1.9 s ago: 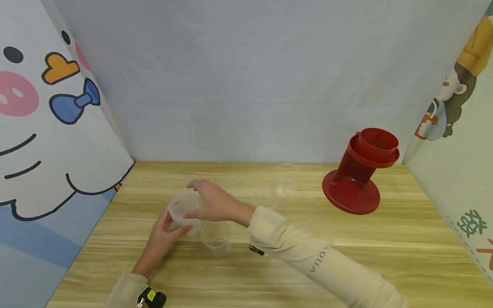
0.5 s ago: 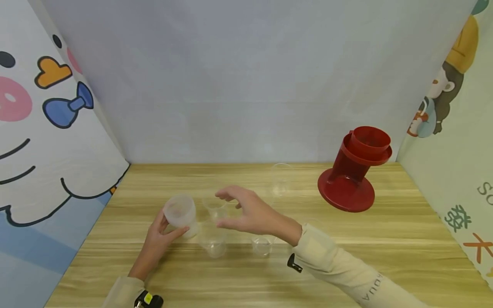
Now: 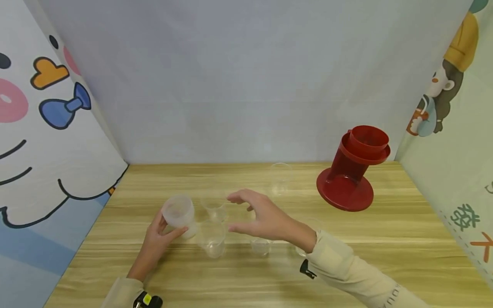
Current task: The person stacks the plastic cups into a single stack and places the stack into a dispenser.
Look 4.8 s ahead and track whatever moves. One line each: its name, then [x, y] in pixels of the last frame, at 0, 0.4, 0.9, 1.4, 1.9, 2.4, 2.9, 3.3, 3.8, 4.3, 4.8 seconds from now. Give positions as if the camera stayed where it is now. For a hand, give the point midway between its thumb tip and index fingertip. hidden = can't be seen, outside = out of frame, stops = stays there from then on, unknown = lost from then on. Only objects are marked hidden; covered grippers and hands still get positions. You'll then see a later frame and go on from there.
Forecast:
clear plastic cup: [303, 252] [303, 252] [303, 252] [303, 252] [303, 252] [303, 252] [303, 252] [303, 252] [306, 232] [306, 234] [303, 230]
right hand: [226, 209] [236, 210] [249, 212] [269, 210] [285, 213] [297, 218] [299, 225] stops

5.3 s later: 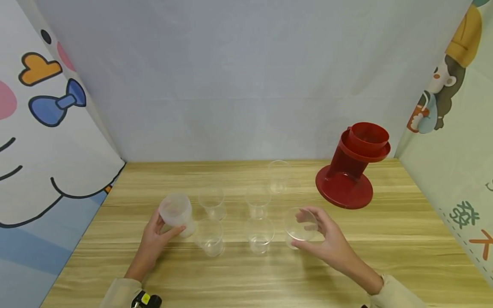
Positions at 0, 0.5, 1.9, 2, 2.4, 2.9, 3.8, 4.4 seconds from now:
clear plastic cup: [300, 228] [292, 223] [270, 216] [266, 215] [255, 211] [242, 207] [218, 196] [205, 191]
right hand: [290, 221] [284, 216] [265, 210] [262, 209] [252, 205] [240, 200] [221, 190] [208, 184]

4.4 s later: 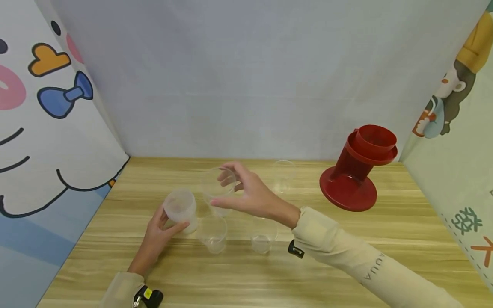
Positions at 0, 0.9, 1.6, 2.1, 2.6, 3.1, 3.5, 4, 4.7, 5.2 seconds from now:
clear plastic cup: [220, 188] [196, 184] [179, 181] [178, 186] [177, 202] [179, 205] [180, 205] hidden hidden hidden
right hand: [215, 182] [192, 175] [177, 172] [173, 179] [179, 195] [182, 197] [183, 195] [194, 197] [217, 207] [232, 213]

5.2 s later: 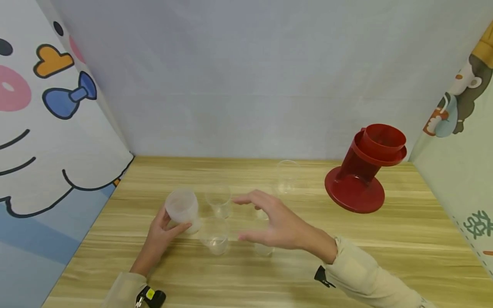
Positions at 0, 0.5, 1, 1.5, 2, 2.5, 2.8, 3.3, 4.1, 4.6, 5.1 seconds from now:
clear plastic cup: [265, 246] [265, 246] [265, 246] [265, 246] [266, 236] [263, 236] [262, 235] [262, 235] [256, 232] [249, 231] [241, 228]
right hand: [234, 215] [252, 218] [263, 222] [266, 227] [260, 230] [260, 229] [260, 228] [259, 227] [255, 226] [251, 223] [243, 219]

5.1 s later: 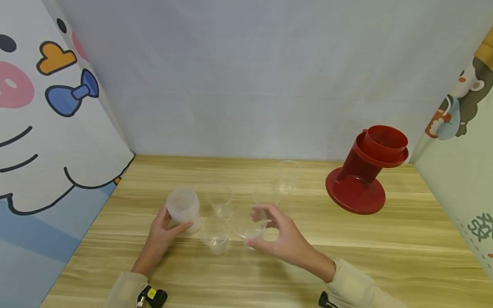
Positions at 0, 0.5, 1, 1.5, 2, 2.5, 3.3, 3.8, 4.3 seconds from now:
clear plastic cup: [250, 226] [240, 217] [230, 209] [219, 199] [213, 193] [202, 189] [188, 182] [180, 180] [167, 192]
right hand: [246, 220] [237, 211] [229, 203] [219, 193] [209, 187] [201, 181] [189, 173] [180, 172] [170, 185]

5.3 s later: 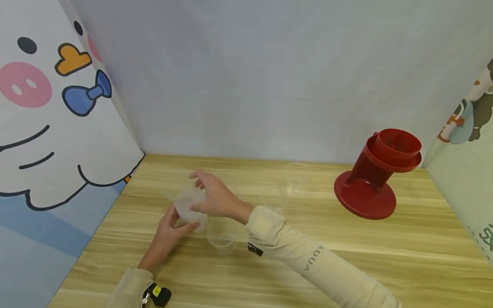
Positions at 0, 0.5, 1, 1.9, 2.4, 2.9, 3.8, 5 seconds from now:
clear plastic cup: [185, 193] [188, 200] [190, 203] [191, 205] hidden hidden hidden hidden
right hand: [190, 189] [190, 193] [192, 197] [200, 201] [208, 209] [217, 214] [224, 225] [222, 222]

